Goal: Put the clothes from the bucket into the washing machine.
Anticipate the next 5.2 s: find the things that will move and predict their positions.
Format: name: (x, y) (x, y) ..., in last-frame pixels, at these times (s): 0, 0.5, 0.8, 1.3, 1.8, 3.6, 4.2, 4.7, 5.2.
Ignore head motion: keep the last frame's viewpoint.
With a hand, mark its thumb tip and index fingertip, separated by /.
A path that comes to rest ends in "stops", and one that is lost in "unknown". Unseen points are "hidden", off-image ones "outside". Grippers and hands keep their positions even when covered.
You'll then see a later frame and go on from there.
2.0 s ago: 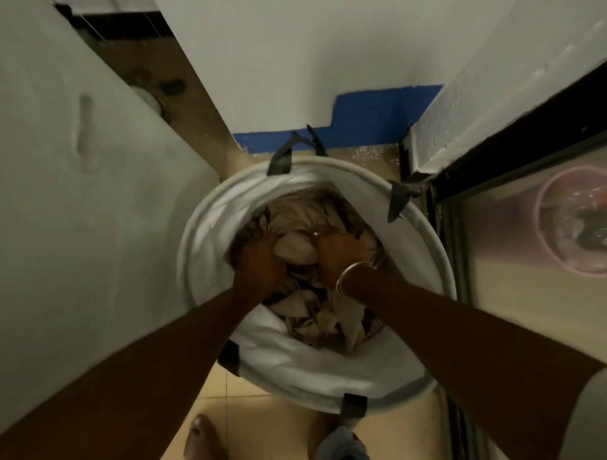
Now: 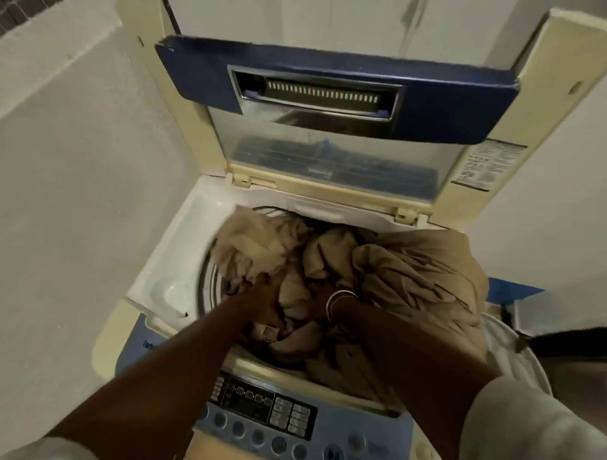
brown cloth: (351, 289) (380, 303) (369, 297) (372, 311) (386, 317) hidden hidden (296, 301) (284, 293)
left hand: (293, 330)/(283, 274) (295, 319)/(302, 297) (298, 323)/(305, 295) (416, 351)/(411, 271) (452, 386)/(490, 293) unknown

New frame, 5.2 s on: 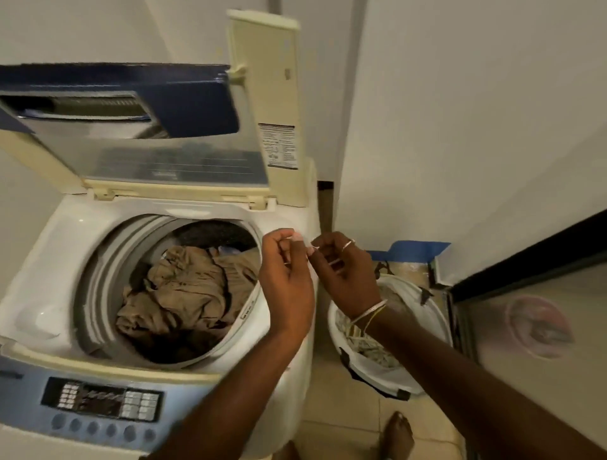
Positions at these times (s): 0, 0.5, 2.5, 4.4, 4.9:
cream patterned cloth: (365, 337) (365, 337) (391, 345) (202, 281) (219, 282)
white fabric laundry hamper: (391, 337) (391, 337) (387, 294) (374, 310) (374, 310)
left hand: (296, 239)/(296, 236) (379, 271)/(383, 271) (374, 323)/(368, 305) (169, 285)/(168, 258) unknown
right hand: (310, 249)/(313, 248) (396, 285)/(396, 287) (397, 331)/(398, 298) (166, 258)/(207, 233) unknown

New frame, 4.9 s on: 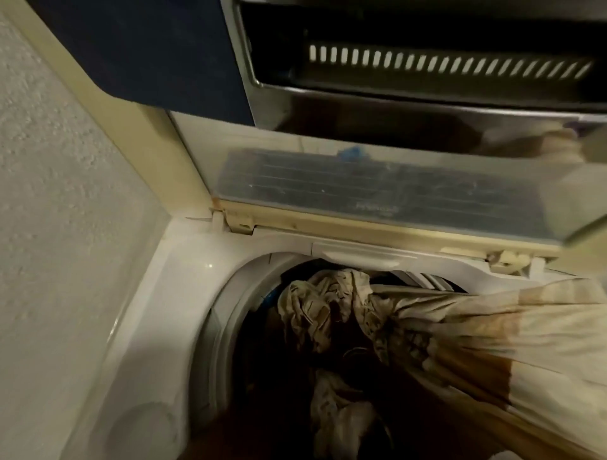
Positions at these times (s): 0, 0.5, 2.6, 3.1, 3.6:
cream patterned cloth: (401, 368) (406, 361) (412, 368) (425, 362) (436, 357)

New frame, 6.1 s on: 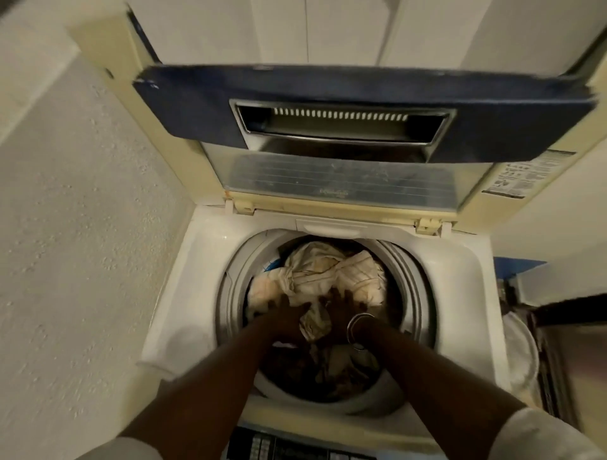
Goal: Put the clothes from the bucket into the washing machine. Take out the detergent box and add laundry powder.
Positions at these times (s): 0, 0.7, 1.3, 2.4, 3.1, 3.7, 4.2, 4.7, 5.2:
cream patterned cloth: (321, 294) (326, 313) (319, 319) stops
left hand: (310, 346)/(310, 305) (364, 379)/(341, 330) (357, 385)/(337, 313) (603, 456)/(595, 399) (561, 419)/(542, 360) (310, 331)/(303, 295) unknown
right hand: (314, 334)/(325, 295) (387, 404)/(382, 339) (383, 416)/(415, 320) outside outside/(606, 389) (332, 319)/(336, 304) unknown

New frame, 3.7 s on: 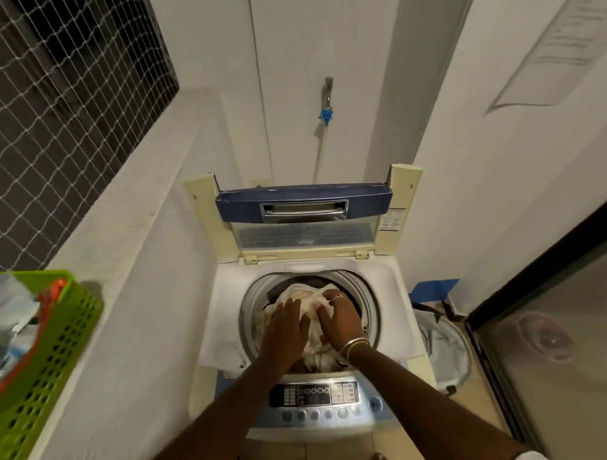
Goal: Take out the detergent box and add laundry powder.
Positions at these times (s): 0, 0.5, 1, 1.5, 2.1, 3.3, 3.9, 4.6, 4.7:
white detergent drawer: (305, 268) (304, 270) (304, 271) (305, 270) (306, 272) (307, 283) (293, 282) (189, 252) (158, 243)

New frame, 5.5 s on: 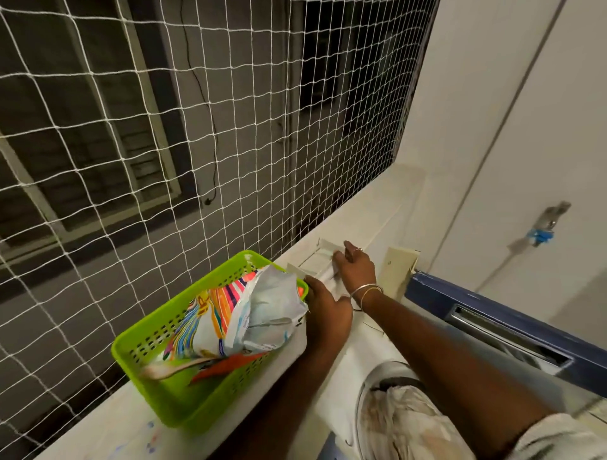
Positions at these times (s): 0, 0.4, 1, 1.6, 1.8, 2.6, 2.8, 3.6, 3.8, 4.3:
colorful laundry powder bag: (242, 315) (242, 315) (242, 315) (253, 309) stops
left hand: (342, 293)/(305, 278) (344, 300)/(307, 279) (374, 307)/(366, 281) (211, 246)/(244, 257) (223, 244)/(249, 251) (220, 258)/(250, 265) (217, 261)/(249, 267) (219, 267)/(248, 269) (219, 269)/(245, 272) (216, 274)/(242, 277)
right hand: (336, 252)/(344, 243) (349, 256)/(353, 248) (363, 310)/(357, 291) (282, 319)/(290, 308) (278, 314)/(297, 314) (289, 312)/(295, 311) (290, 305)/(287, 305) (273, 297)/(275, 300) (264, 306)/(264, 313) (266, 300)/(262, 301)

